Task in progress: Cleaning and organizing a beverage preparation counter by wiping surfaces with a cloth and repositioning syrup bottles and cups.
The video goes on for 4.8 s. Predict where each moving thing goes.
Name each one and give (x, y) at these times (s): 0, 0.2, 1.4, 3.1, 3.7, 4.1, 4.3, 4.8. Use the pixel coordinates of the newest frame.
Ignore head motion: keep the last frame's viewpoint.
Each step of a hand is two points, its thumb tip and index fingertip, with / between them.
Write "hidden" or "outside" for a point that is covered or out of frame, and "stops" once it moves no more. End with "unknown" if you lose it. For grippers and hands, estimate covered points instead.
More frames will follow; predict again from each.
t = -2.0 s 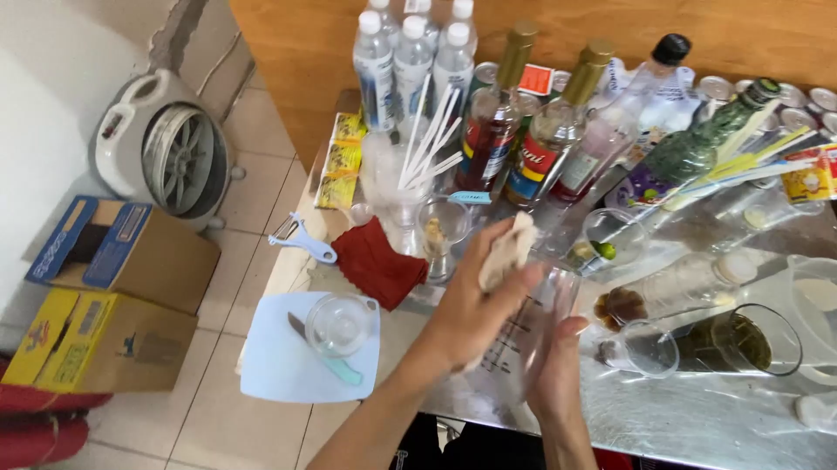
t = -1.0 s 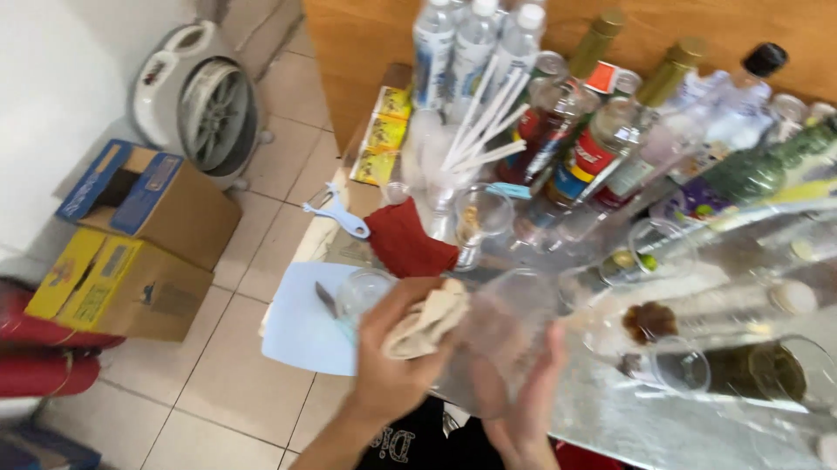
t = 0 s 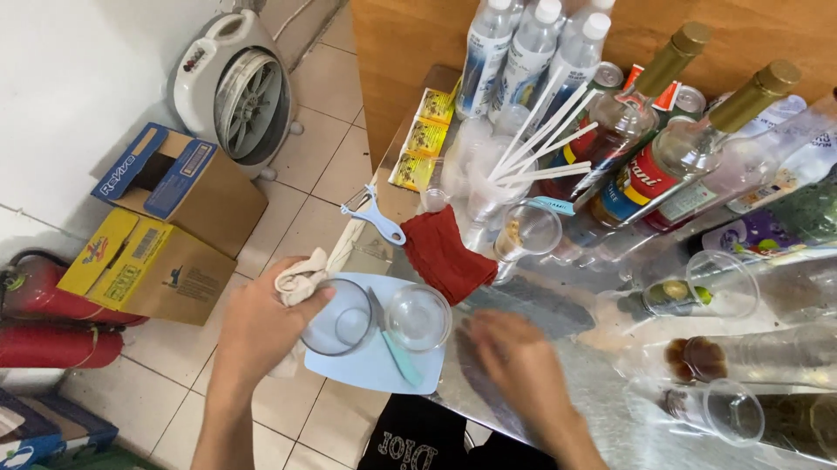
beige cloth: (303, 278) (306, 270) (460, 365) (621, 425) (664, 354) (639, 329) (660, 321) (645, 351)
empty clear plastic cup: (438, 196) (438, 196) (638, 336) outside (657, 342) (685, 339) (679, 337) (703, 362)
left hand: (329, 289)/(320, 264) (336, 275)/(326, 260) (457, 425)/(429, 311) (624, 463)/(619, 379) (664, 402)/(678, 353) (622, 376)/(623, 366) (624, 364)/(649, 347) (618, 357)/(643, 371)
right hand: (477, 338)/(466, 326) (470, 265)/(470, 255) (632, 365)/(629, 366) outside (737, 339)/(681, 317) (695, 319)/(673, 308) (677, 315)/(662, 321) (806, 411)/(690, 308)

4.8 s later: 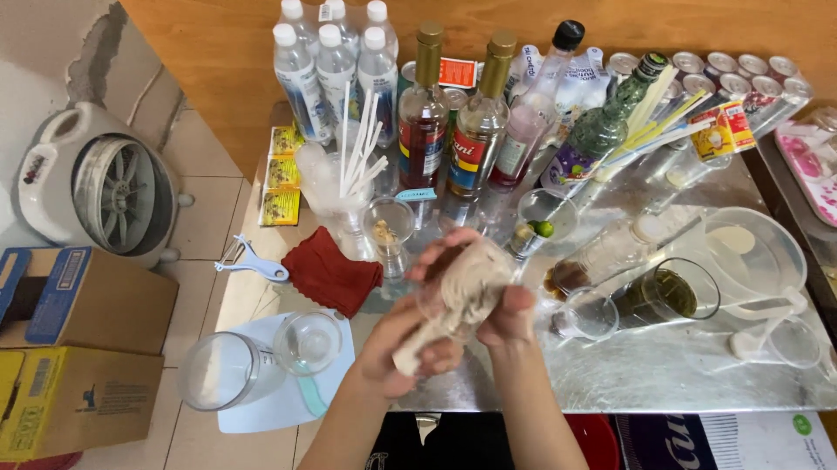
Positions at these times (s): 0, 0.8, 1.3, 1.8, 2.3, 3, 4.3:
beige cloth: (460, 294) (488, 268) (501, 296) (506, 290) (516, 283) (504, 277) hidden
empty clear plastic cup: (468, 287) (489, 276) (517, 291) (508, 290) (526, 284) (503, 277) (469, 298)
left hand: (442, 307)/(463, 310) (479, 296)/(494, 273) (487, 305)/(501, 318) (513, 300)/(517, 296) (494, 289)/(500, 291) (493, 290)/(498, 291) (443, 354)/(412, 284)
right hand: (523, 295)/(451, 249) (490, 243)/(473, 250) (545, 266)/(507, 244) (531, 247)/(504, 254) (585, 283)/(508, 210) (573, 286)/(489, 221) (503, 273)/(451, 286)

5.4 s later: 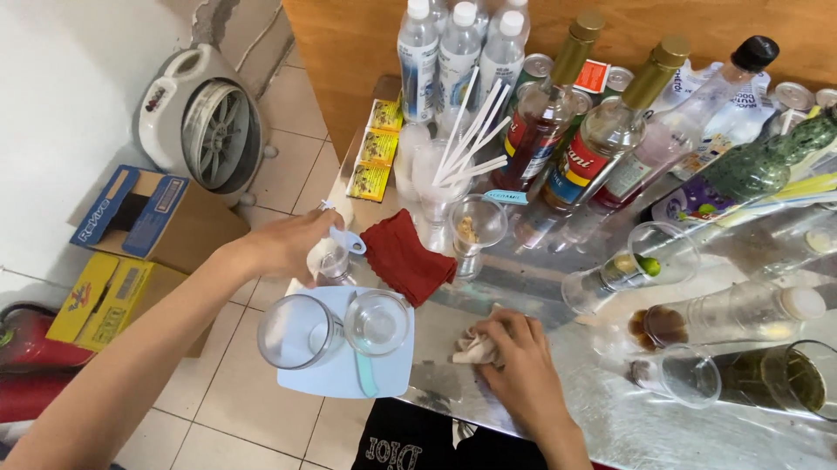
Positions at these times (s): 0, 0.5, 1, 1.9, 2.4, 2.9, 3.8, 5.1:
beige cloth: (476, 346) (517, 334) (492, 320) (409, 240) stops
red cloth: (407, 257) (407, 257) (430, 251) (453, 372) (482, 352) (536, 270) (574, 349) (596, 287)
plastic cup with limes: (641, 261) (641, 261) (641, 261) (641, 261) (641, 261) (641, 261) (641, 261) (629, 226)
left hand: (313, 292)/(340, 233) (399, 255)/(418, 232) (403, 236)/(426, 230) (387, 383)/(431, 356) (526, 392)/(487, 336) (569, 300)/(550, 256) (590, 397)/(602, 352) (614, 313)/(630, 286)
right hand: (469, 365)/(475, 332) (506, 334)/(518, 324) (490, 316)/(491, 301) (559, 392)/(552, 379) (694, 434)/(696, 428) (708, 431)/(714, 414) (653, 314)/(671, 235) (625, 247)/(640, 192)

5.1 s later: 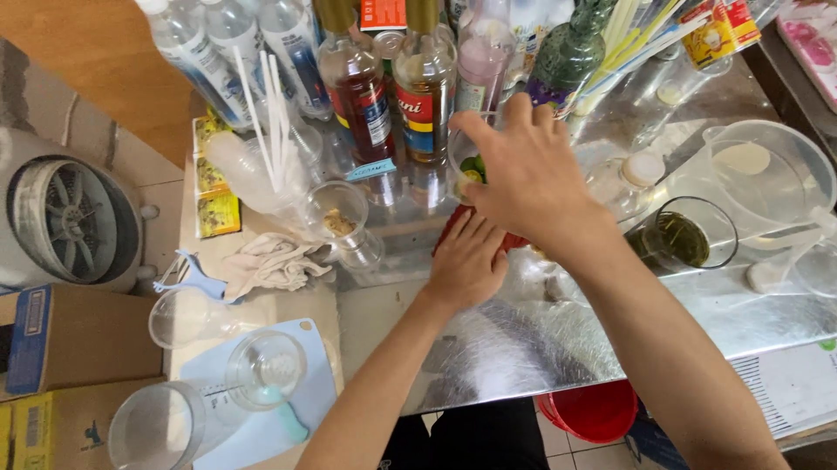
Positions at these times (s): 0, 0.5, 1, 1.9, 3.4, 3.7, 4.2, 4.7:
red cloth: (477, 232) (465, 296) (468, 294) (472, 286) (525, 224) (549, 317) (450, 360) (423, 335)
plastic cup with limes: (473, 163) (423, 194) stops
white-capped bottle of brown syrup: (621, 187) (621, 187) (621, 187) (617, 173) (622, 132) stops
small plastic cup with dark residue: (565, 281) (565, 281) (565, 281) (565, 281) (610, 293) (692, 338) (538, 256) (507, 205)
left hand: (503, 250)/(509, 217) (484, 330)/(484, 283) (485, 331)/(485, 283) (488, 327)/(489, 279) (550, 254)/(551, 219) (574, 355)/(577, 317) (466, 397)/(467, 352) (453, 363)/(431, 318)
right hand: (469, 188)/(459, 126) (415, 212)/(401, 160) (472, 240)/(488, 155) (626, 138)/(662, 110) (584, 300)/(666, 268) (652, 341)/(751, 330) (517, 276)/(573, 229) (500, 246)/(565, 198)

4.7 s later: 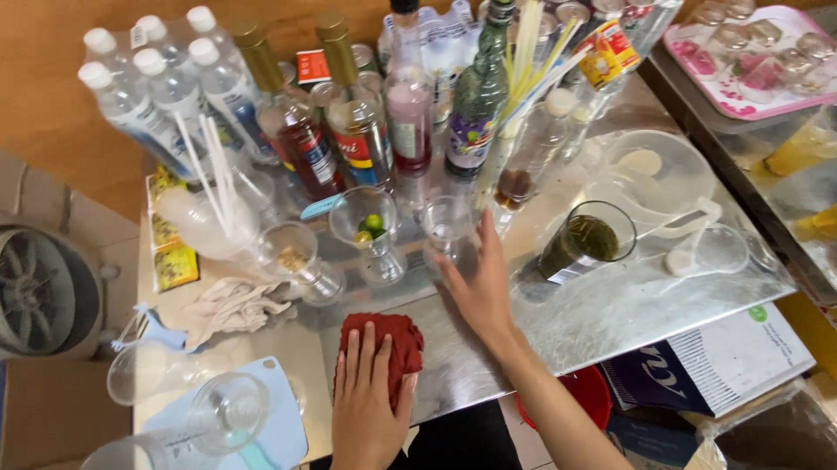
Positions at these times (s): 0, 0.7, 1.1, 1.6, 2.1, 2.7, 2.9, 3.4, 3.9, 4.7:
red cloth: (382, 352) (380, 352) (380, 354) (425, 345) (540, 269) (534, 345) (441, 368) (355, 364) (404, 319) (598, 295)
tall glass of green tea: (586, 240) (586, 240) (590, 240) (641, 291) (727, 342) (668, 324) (607, 294) (535, 234) (529, 217) (529, 215)
plastic cup with white powder: (706, 253) (706, 253) (706, 253) (706, 253) (706, 253) (706, 253) (706, 253) (706, 253) (706, 253) (723, 250)
left hand: (413, 374)/(388, 335) (413, 370)/(389, 325) (415, 370)/(391, 325) (466, 360)/(441, 314) (580, 286)/(566, 247) (561, 377)/(573, 343) (467, 395)/(473, 354) (373, 379)/(366, 340) (439, 324)/(425, 287) (640, 325)/(641, 286)
right hand: (438, 260)/(488, 210) (538, 274)/(612, 254) (542, 246)/(606, 226) (583, 300)/(653, 275) (655, 336)/(747, 320) (606, 322)/(682, 305) (557, 299)/(623, 276) (493, 246)/(545, 220) (488, 235)/(545, 201) (694, 245)/(737, 243)

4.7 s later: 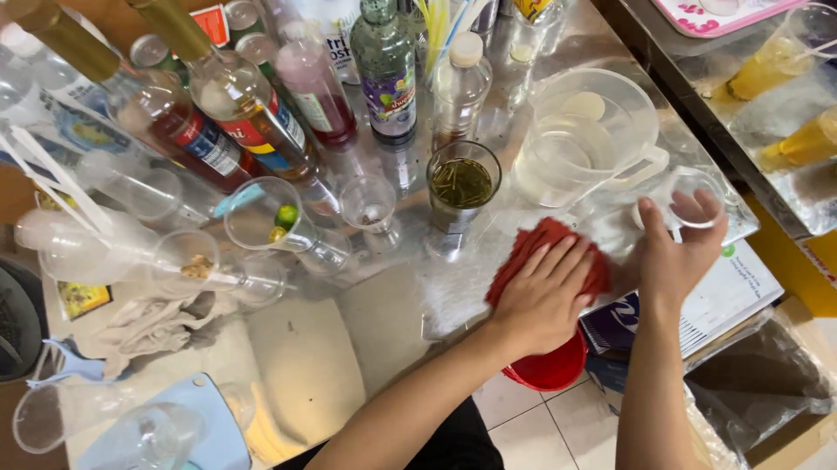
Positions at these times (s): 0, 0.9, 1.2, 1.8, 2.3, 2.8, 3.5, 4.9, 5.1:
red cloth: (549, 265) (379, 363) (285, 371) (270, 322) (274, 303) (295, 240) (302, 382) (382, 205) (372, 246)
plastic cup with limes: (271, 218) (271, 218) (271, 218) (271, 218) (277, 218) (313, 221) (265, 216) (242, 223) (242, 223)
small plastic cup with dark residue: (369, 205) (369, 205) (369, 205) (369, 205) (369, 205) (369, 205) (369, 205) (447, 280) (448, 284)
plastic cup with white powder: (680, 202) (633, 243) (621, 244) (632, 237) stops
left hand: (593, 295)/(595, 251) (414, 385)/(410, 337) (308, 376)/(283, 342) (295, 312)/(266, 284) (304, 298)/(278, 270) (326, 246)/(321, 210) (332, 399)/(323, 352) (408, 213)/(408, 179) (402, 261)/(402, 223)
right hand: (647, 201)/(694, 193) (616, 235)/(638, 237) (608, 251)/(619, 251) (343, 316)/(366, 254) (247, 257)/(252, 166) (284, 265)/(292, 170) (236, 245)/(245, 185) (413, 314)/(439, 244) (415, 318)/(443, 248)

